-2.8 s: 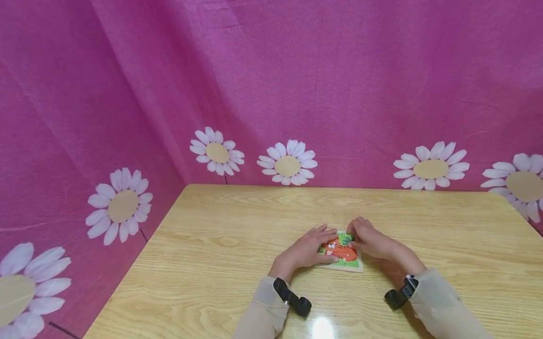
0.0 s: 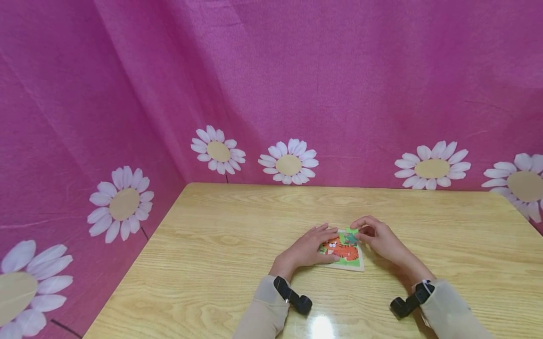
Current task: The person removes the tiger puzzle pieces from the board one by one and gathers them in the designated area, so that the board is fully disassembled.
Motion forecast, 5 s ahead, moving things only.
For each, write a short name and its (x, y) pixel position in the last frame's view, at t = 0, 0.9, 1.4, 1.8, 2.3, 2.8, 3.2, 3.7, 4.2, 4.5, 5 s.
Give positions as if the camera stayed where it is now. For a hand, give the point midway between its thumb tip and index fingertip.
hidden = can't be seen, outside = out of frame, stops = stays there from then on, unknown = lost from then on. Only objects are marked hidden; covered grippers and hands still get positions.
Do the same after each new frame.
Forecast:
green puzzle piece with dark leaf: (351, 237) (360, 236) (366, 237) (371, 237) (377, 238) (385, 239) (391, 240) stops
right hand: (354, 229) (361, 229) (366, 229) (371, 230) (378, 231) (385, 231) (391, 231) stops

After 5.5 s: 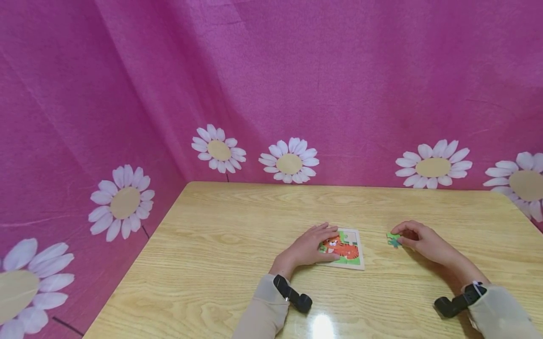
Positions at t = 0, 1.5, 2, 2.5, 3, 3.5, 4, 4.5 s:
right hand: (392, 234) (360, 239) (351, 242) stops

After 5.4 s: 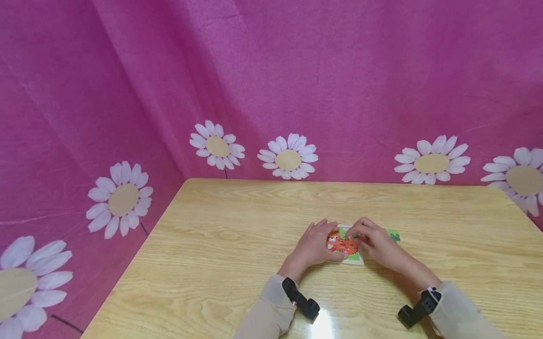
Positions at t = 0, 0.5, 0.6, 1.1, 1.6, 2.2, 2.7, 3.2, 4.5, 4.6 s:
orange striped puzzle piece: (350, 243) (351, 242) (352, 242) (356, 241) (364, 240) (378, 238) (387, 237) (398, 237) (413, 238) (413, 238)
right hand: (351, 235) (354, 235) (354, 234) (357, 233) (364, 232) (378, 231) (387, 230) (397, 230) (414, 230) (414, 230)

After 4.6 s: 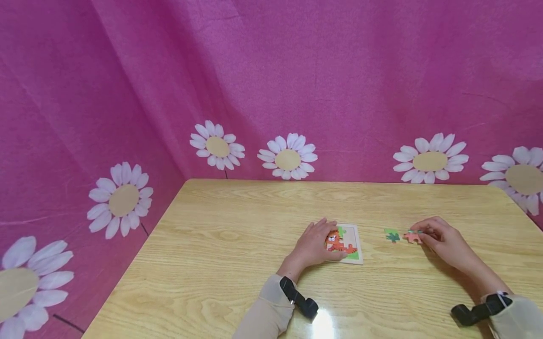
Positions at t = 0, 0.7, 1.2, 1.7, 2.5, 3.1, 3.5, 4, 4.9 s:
right hand: (413, 229) (413, 228) (410, 227) (409, 227) (382, 234) (357, 243) (350, 245) stops

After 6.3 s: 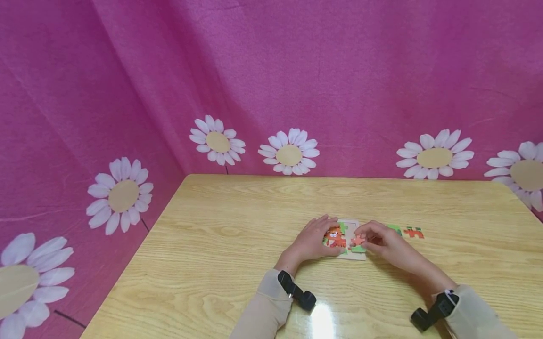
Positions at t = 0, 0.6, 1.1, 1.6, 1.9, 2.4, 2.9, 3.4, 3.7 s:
orange and green corner puzzle piece: (358, 244) (368, 243) (379, 241) (392, 240) (401, 239) (413, 237) (425, 236) (432, 235) (435, 234)
right hand: (357, 235) (366, 234) (377, 233) (392, 233) (400, 231) (411, 228) (421, 227) (427, 225) (430, 225)

